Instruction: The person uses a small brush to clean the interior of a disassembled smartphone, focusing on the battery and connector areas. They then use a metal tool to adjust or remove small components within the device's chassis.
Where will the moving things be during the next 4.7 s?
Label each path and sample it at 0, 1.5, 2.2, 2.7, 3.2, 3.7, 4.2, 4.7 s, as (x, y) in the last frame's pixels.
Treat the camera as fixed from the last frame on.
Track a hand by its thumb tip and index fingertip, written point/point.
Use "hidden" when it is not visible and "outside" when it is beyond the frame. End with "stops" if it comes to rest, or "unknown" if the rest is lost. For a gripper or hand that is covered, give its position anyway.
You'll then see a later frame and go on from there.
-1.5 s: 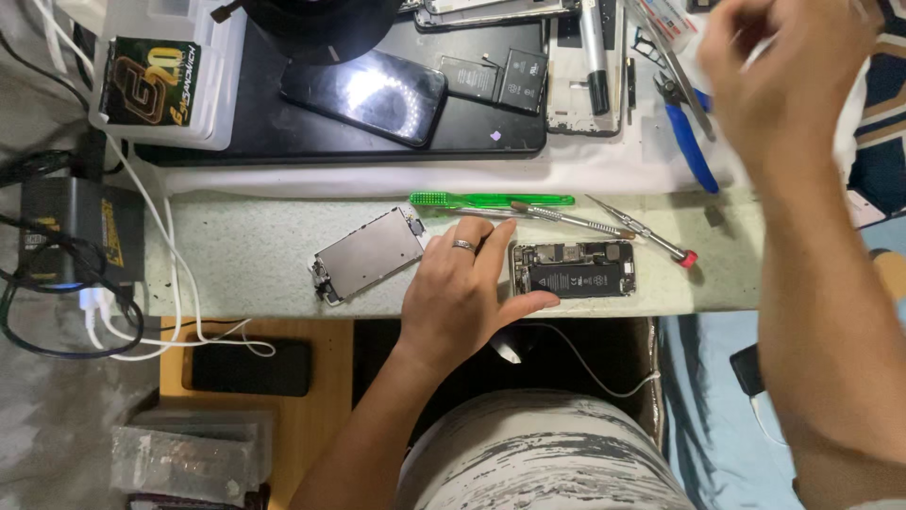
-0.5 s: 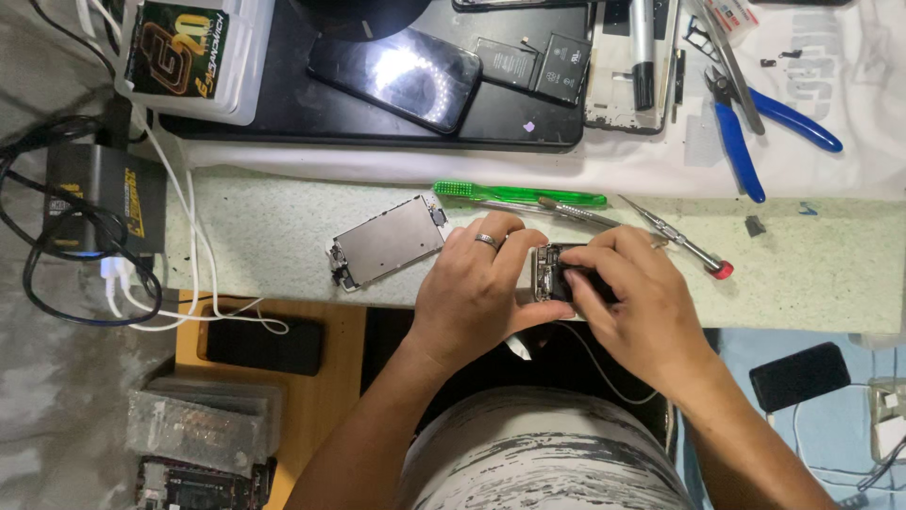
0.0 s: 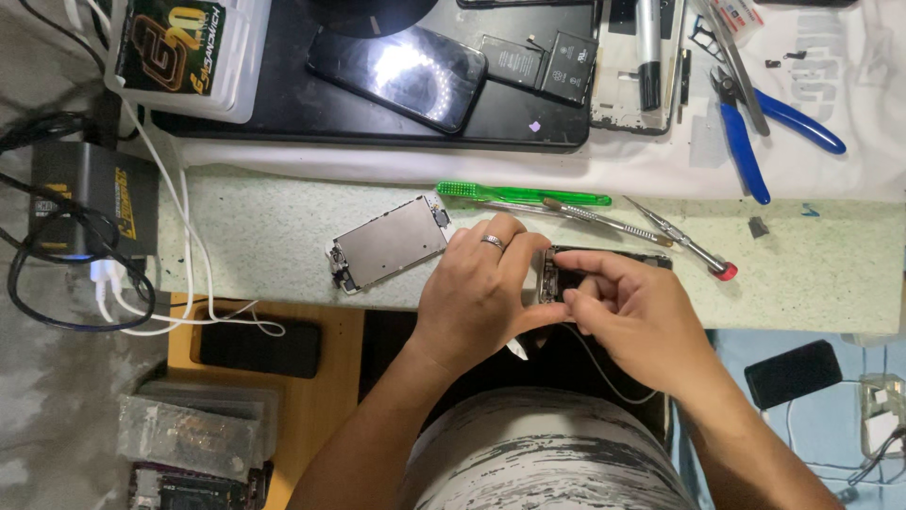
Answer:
right hand: (569, 295)/(556, 261) (559, 275)/(563, 251) (562, 267)/(566, 253) (563, 274)/(570, 255) (552, 264)/(559, 249) (568, 266)/(572, 248) (555, 266)/(561, 251) (573, 270)/(570, 248)

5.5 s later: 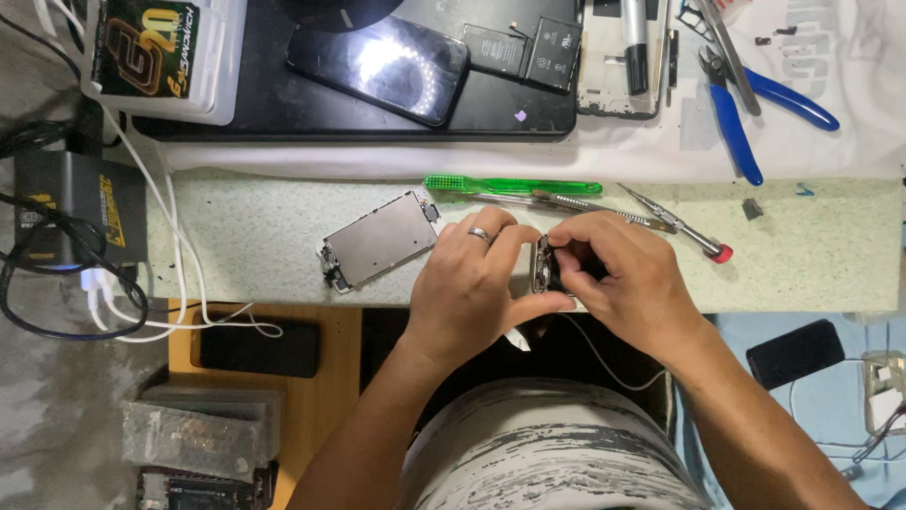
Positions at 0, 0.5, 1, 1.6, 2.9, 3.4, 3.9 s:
left hand: (563, 307)/(533, 239) (541, 248)/(542, 233) (537, 239)/(536, 232) (542, 250)/(538, 239) stops

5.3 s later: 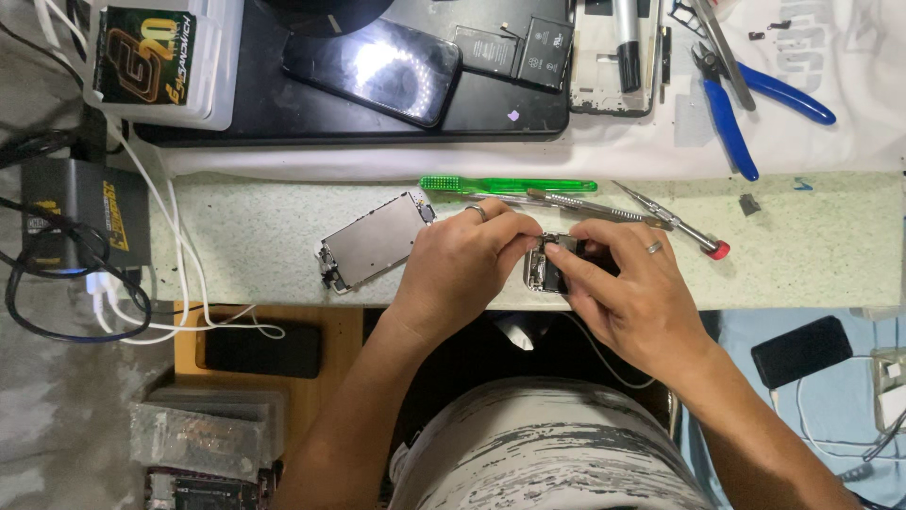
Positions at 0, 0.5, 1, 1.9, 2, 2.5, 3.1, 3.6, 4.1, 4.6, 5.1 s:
left hand: (536, 240)/(531, 234) (536, 243)/(532, 236) (544, 247)/(536, 241) (541, 256)/(532, 244) (541, 253)/(532, 244) (538, 259)/(537, 243) (534, 270)/(540, 249) (540, 288)/(536, 266) (537, 285)/(532, 265) (541, 298)/(529, 264) (542, 313)/(528, 263)
right hand: (572, 287)/(551, 249) (568, 283)/(554, 251) (563, 265)/(561, 244) (556, 259)/(557, 243) (556, 259)/(556, 243) (564, 267)/(568, 243) (574, 307)/(585, 260) (572, 313)/(587, 268) (572, 314)/(588, 272) (572, 311)/(587, 270) (552, 275)/(551, 260)

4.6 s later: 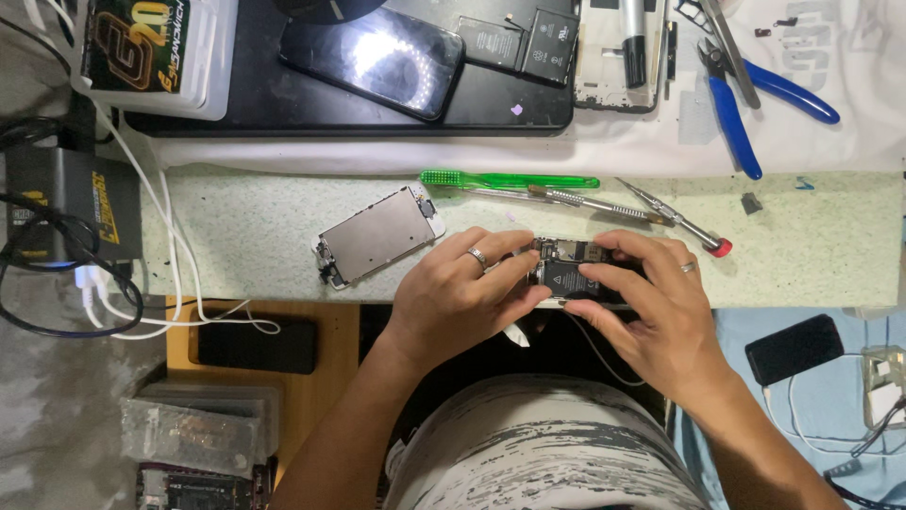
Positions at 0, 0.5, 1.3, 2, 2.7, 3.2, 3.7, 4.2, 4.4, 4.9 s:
left hand: (542, 294)/(531, 260) (543, 310)/(529, 259) (546, 311)/(531, 261) (543, 314)/(538, 274) (547, 312)/(537, 275) (546, 309)/(539, 262) (549, 311)/(545, 272) (549, 311)/(545, 273) (547, 306)/(544, 271) (546, 297)/(541, 262)
right hand: (573, 307)/(589, 266) (553, 271)/(553, 256) (573, 290)/(559, 270) (672, 237)/(673, 225) (563, 282)/(556, 258) (562, 280)/(582, 247) (587, 291)/(596, 266) (589, 290)/(586, 262) (629, 279)/(627, 252) (622, 289)/(616, 252)

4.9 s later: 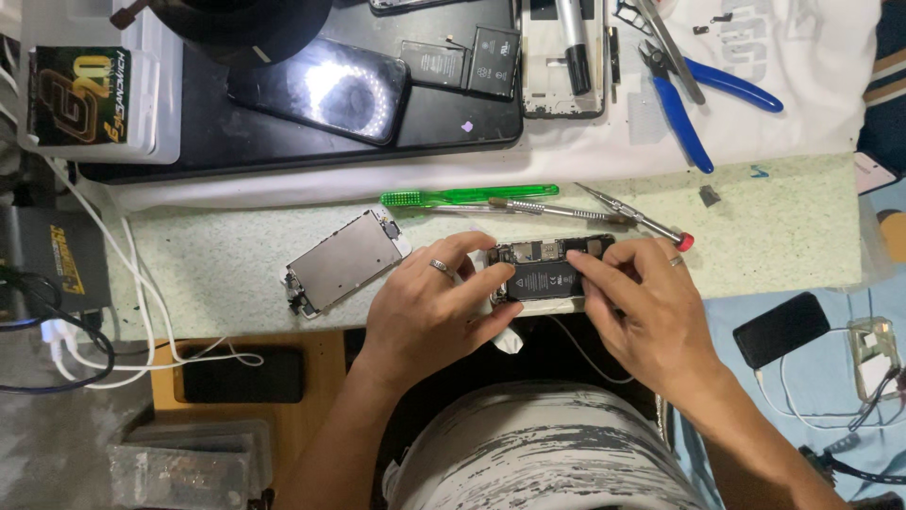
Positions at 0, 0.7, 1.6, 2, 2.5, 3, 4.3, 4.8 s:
left hand: (515, 306)/(505, 273) (508, 309)/(509, 265) (528, 318)/(507, 241) (521, 313)/(503, 238) (522, 314)/(504, 239) (532, 317)/(514, 240) (536, 291)/(533, 238) (515, 282)/(512, 248)
right hand: (590, 291)/(577, 256) (596, 291)/(592, 267) outside outside outside outside (604, 216)/(603, 207) (601, 247)/(597, 234)

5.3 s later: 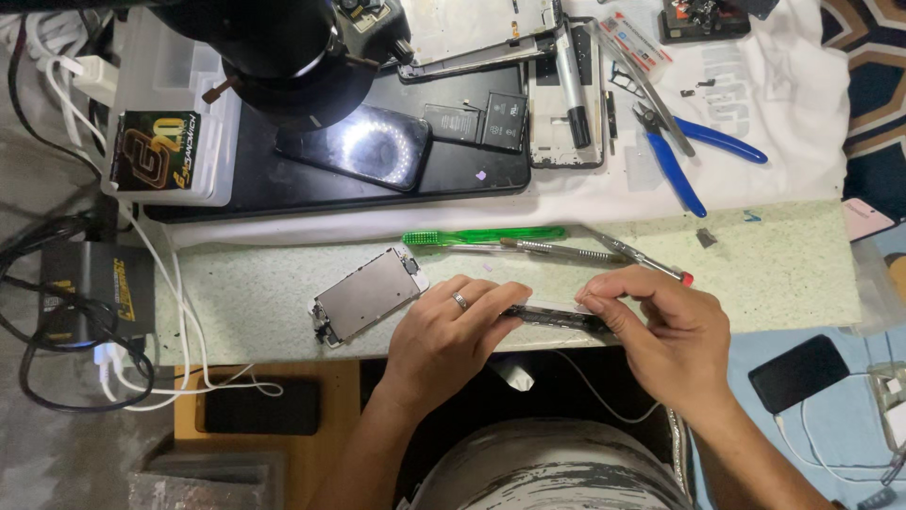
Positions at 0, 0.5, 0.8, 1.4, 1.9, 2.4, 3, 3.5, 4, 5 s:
wire SIM ejector pin: hidden hidden hidden (566, 220) (560, 246) (554, 271) (555, 270) (558, 269) stops
left hand: (517, 324)/(518, 290) (518, 322)/(519, 289) (516, 321)/(521, 287) (515, 325)/(513, 262) (526, 344)/(514, 271) (520, 337)/(518, 271) (519, 338)/(516, 268) (519, 339)/(517, 270) (518, 342)/(515, 275) (515, 342)/(512, 279)
right hand: (596, 300)/(593, 288) (593, 301)/(589, 297) (618, 288)/(615, 281) (574, 220)/(573, 205) (566, 269)/(555, 256) (567, 282)/(560, 270) (564, 269)/(559, 261) (563, 250)/(560, 259) (695, 65)/(695, 60) (607, 272)/(597, 254)

